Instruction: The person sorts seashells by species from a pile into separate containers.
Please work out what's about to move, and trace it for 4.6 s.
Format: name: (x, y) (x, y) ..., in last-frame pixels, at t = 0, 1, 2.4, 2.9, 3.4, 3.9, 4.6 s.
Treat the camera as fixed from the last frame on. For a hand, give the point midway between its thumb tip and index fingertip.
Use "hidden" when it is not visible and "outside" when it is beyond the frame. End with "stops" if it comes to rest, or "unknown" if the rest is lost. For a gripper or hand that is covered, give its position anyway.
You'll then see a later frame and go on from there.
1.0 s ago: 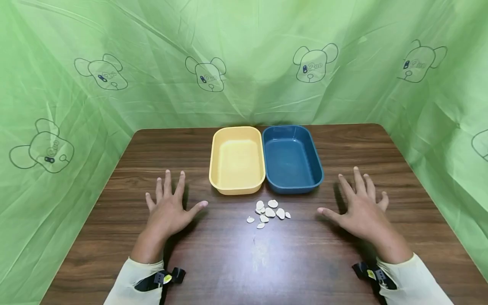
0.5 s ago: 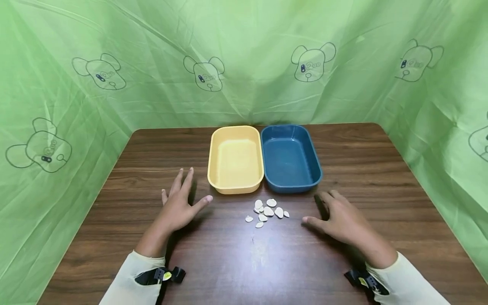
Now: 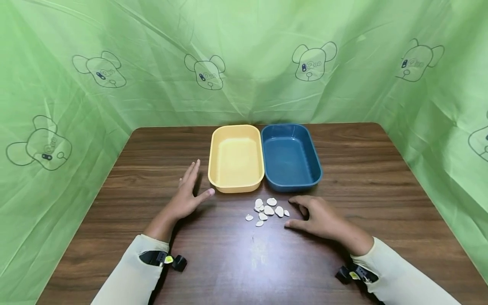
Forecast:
white seashell: (279, 211) (279, 211) (285, 197) (308, 175) (307, 174) (308, 178) (308, 178)
right hand: (287, 214) (278, 214) (287, 201) (309, 178) (308, 177) (308, 174) (290, 191)

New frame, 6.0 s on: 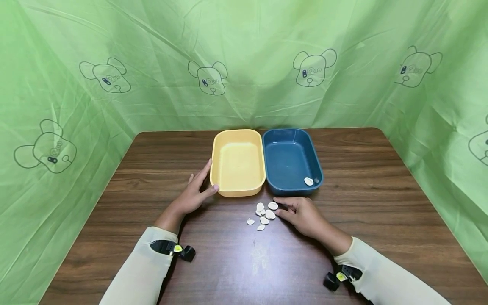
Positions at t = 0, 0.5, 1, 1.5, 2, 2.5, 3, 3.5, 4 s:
white seashell: (273, 206) (273, 206) (273, 206) (273, 205) (273, 205) (271, 203) (279, 192) (288, 184) (293, 181)
right hand: (274, 209) (274, 208) (274, 208) (274, 209) (273, 208) (272, 207) (281, 196) (289, 187) (294, 184)

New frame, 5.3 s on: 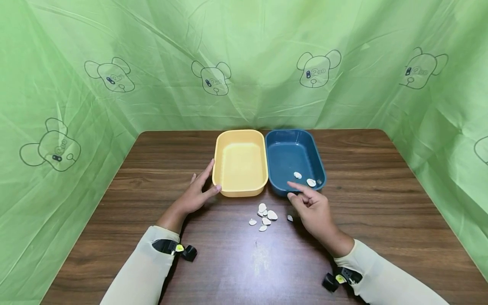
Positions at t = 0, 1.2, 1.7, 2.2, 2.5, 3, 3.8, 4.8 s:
right hand: (288, 191) (270, 218) stops

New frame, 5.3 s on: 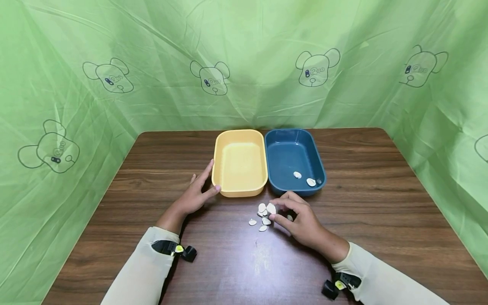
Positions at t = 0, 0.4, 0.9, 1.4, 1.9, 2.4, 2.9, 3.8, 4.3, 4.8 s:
white seashell: (271, 208) (276, 201) (286, 189) (292, 186) (294, 183) (278, 170) stops
right hand: (270, 212) (276, 204) (285, 193) (291, 187) (293, 184) (294, 182) (289, 187) (271, 214) (269, 221) (268, 224)

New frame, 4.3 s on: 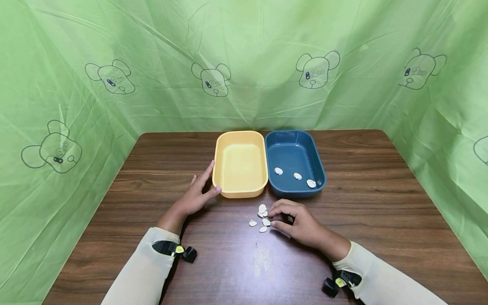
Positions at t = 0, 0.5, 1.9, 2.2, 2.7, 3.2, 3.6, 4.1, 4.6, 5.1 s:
small white seashell: (266, 222) (266, 222) (266, 222) (266, 222) (268, 223) (268, 224) (268, 223) (268, 221) (270, 214) (282, 197)
right hand: (269, 222) (268, 224) (263, 226) (264, 225) (265, 226) (265, 227) (265, 227) (266, 225) (268, 217) (280, 200)

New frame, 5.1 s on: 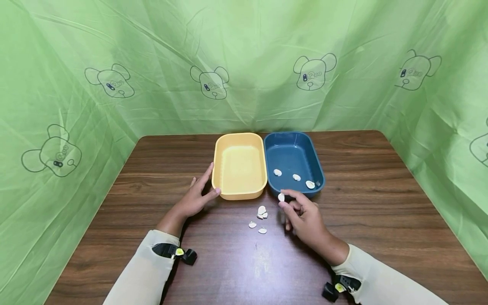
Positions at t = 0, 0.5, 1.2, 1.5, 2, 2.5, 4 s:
small white seashell: (281, 197) (288, 191) (295, 186) stops
right hand: (279, 201) (286, 193) (294, 187) (296, 183) (293, 184) (283, 199) (270, 216)

